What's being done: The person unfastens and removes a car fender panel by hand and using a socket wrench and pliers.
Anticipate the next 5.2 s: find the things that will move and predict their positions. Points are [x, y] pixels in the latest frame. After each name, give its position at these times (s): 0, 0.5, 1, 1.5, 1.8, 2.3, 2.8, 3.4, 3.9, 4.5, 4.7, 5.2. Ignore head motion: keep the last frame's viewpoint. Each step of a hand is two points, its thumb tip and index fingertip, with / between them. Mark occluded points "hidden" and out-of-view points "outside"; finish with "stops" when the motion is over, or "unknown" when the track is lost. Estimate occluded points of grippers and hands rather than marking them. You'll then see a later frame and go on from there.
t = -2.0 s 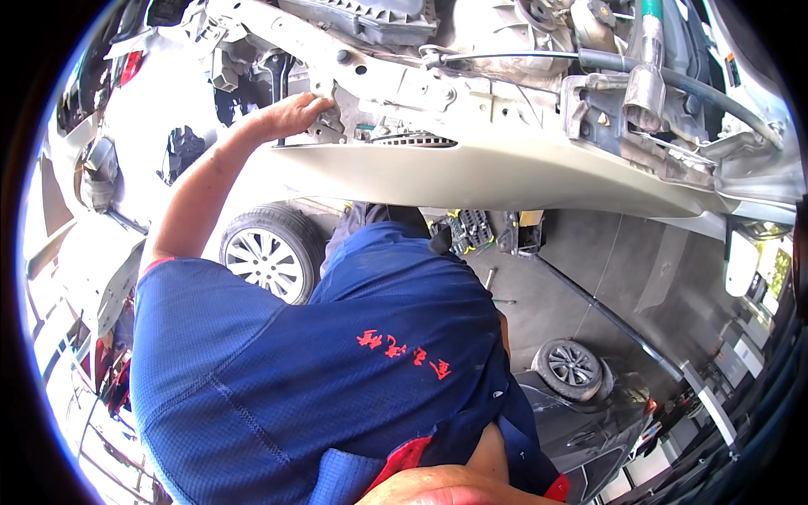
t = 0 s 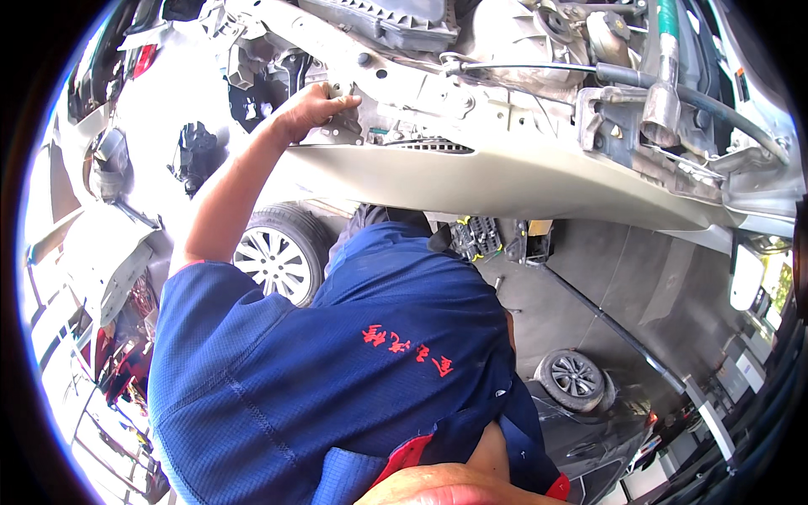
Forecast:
ratchet wrench: hidden hidden hidden hidden [472, 346] hidden hidden hidden hidden [381, 387] [410, 372] [454, 348]
left hand: [362, 100]/[350, 112] [362, 99]/[353, 108] [361, 99]/[359, 105] [350, 95]/[345, 103] [335, 98]/[314, 87] [576, 213]/[605, 199] [618, 189]/[668, 177] [646, 186]/[684, 170] [643, 179]/[678, 157] [646, 158]/[676, 134] [649, 159]/[677, 136] [477, 271]/[493, 274]

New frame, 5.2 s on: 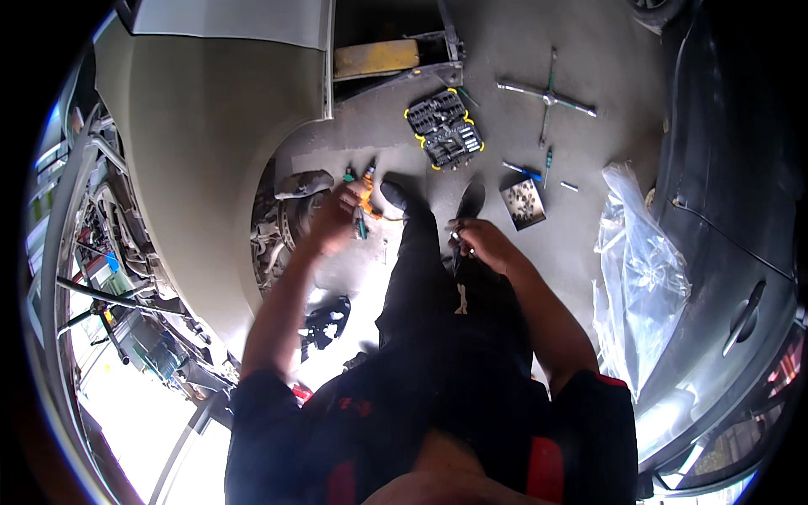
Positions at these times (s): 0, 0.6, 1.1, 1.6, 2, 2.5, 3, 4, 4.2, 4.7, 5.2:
ratchet wrench: [456, 250] [469, 250] [505, 217] [518, 201] [528, 172] [459, 209] [459, 195] stops
black-handled socket driver: hidden hidden hidden hidden [439, 257] [439, 257] [452, 261] [460, 223] [436, 246] [465, 229] [458, 202]
short chrome socket: hidden hidden hidden hidden hidden hidden hidden [475, 221] [470, 172] [474, 135] hidden
left hand: [352, 213]/[360, 185] [431, 233]/[432, 233] [403, 242]/[402, 247] [408, 300]/[410, 302] [462, 336]/[466, 335] [466, 283]/[466, 279] [468, 257]/[469, 259] [458, 240]/[457, 238] [442, 251]/[441, 253] [470, 234]/[472, 236] [469, 215]/[468, 207]
right hand: [459, 232]/[447, 228] [468, 220]/[461, 219] [501, 211]/[501, 218] [517, 205]/[523, 207] [531, 185]/[539, 185] [460, 210]/[460, 204] [473, 188]/[471, 180] [469, 218]/[478, 223] [471, 174]/[474, 175] [473, 136]/[471, 131] [472, 213]/[474, 213]

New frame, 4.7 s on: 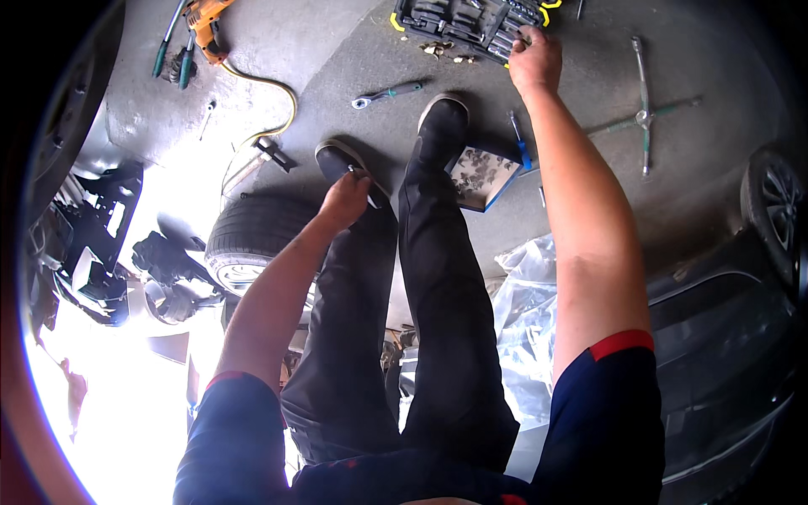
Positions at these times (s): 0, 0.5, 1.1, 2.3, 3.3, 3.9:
black-handled socket driver: [364, 189] [409, 202] [423, 358] hidden hidden hidden
deep chrome socket: hidden [389, 159] [351, 259] hidden hidden hidden
left hand: [364, 182]/[365, 181] [401, 207]/[408, 179] [336, 265]/[367, 183] unknown
right hand: [517, 40]/[521, 31] [410, 207]/[411, 199] [441, 335]/[437, 302] unknown

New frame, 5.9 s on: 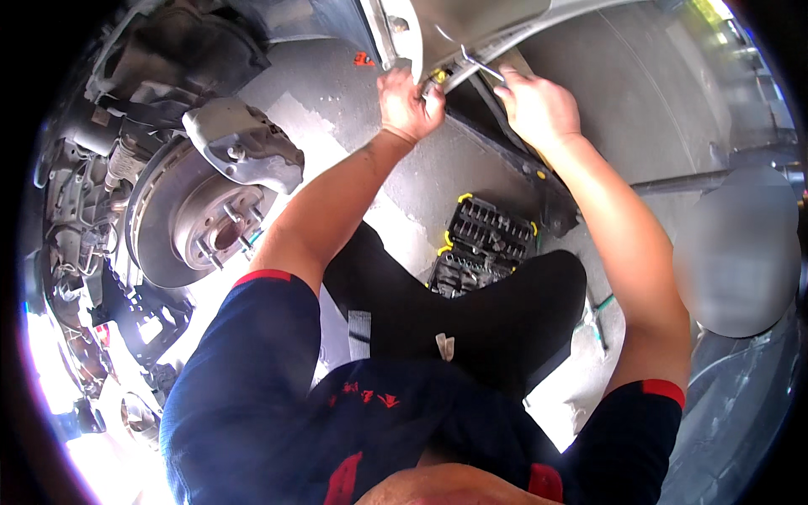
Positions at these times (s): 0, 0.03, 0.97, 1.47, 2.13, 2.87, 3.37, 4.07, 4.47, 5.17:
beige car fender panel: [461, 19] [457, 23] [408, 59] [396, 8] outside outside outside outside outside outside
black-handled socket driver: [490, 71] [487, 72] hidden hidden hidden hidden hidden [514, 81] [508, 79] [551, 132]
deep chrome socket: [465, 54] [461, 54] hidden hidden hidden hidden hidden [506, 75] [489, 65] [551, 83]
left hand: [439, 91]/[431, 78] [439, 91]/[430, 78] [440, 86]/[433, 64] [420, 73]/[415, 69] [412, 70]/[406, 66] [409, 68]/[404, 61] [403, 64]/[397, 70] [413, 73]/[413, 59] [428, 78]/[419, 63] [405, 26]/[404, 15]

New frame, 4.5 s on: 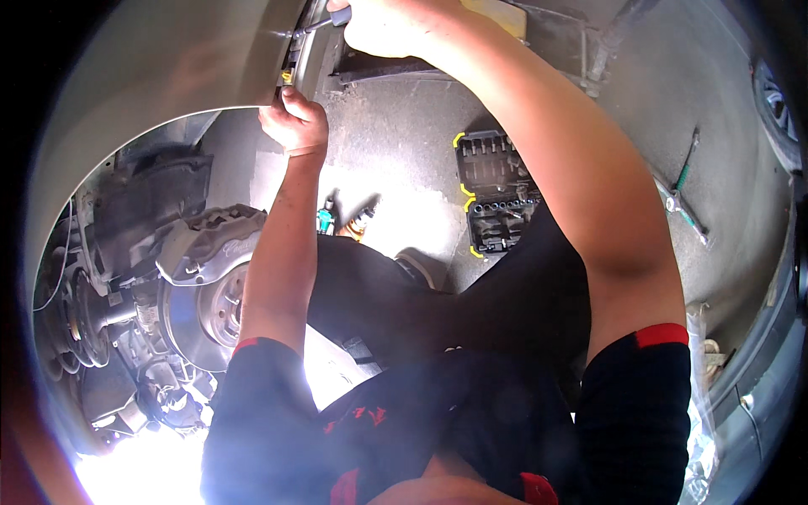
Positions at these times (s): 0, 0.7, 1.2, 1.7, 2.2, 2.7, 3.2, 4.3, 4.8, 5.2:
beige car fender panel: [145, 69] [121, 48] [128, 58] [121, 78] [141, 58] [141, 58] hidden hidden hidden hidden
black-handled socket driver: [326, 23] [444, 22] [450, 33] [438, 32] [341, 141] [184, 259] [164, 219] hidden hidden hidden
deep chrome socket: [292, 34] outside outside outside [353, 10] [132, 191] [132, 182] hidden hidden hidden
left hand: [286, 83]/[279, 74] [215, 79]/[222, 63] [211, 94]/[227, 67] [223, 83]/[227, 67] [246, 126]/[238, 111] [205, 300]/[199, 263] [187, 250]/[167, 218] [75, 151]/[64, 134] unknown
right hand: [369, 16]/[352, 13] [459, 42]/[446, 25] [467, 54]/[456, 36] [466, 47]/[446, 43] [343, 163]/[327, 133] unknown

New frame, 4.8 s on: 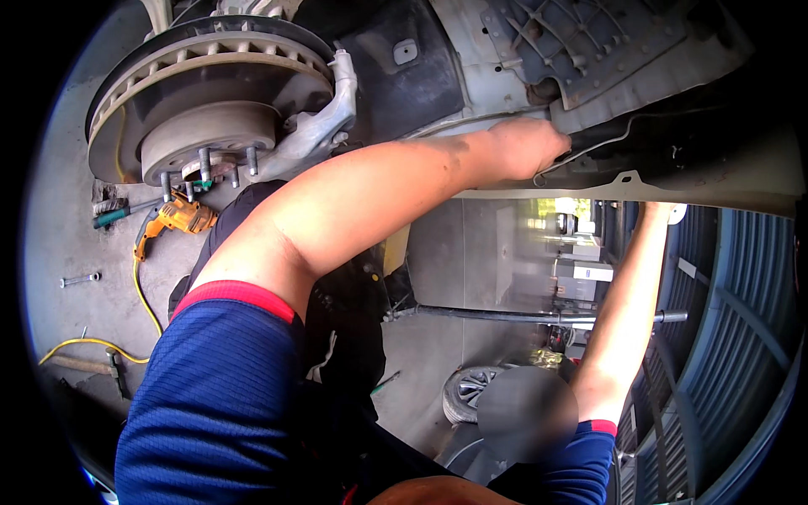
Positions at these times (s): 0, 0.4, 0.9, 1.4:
left hand: [543, 166]/[548, 155] [556, 168]/[560, 168] [565, 169]/[569, 167] [575, 169]/[573, 167]

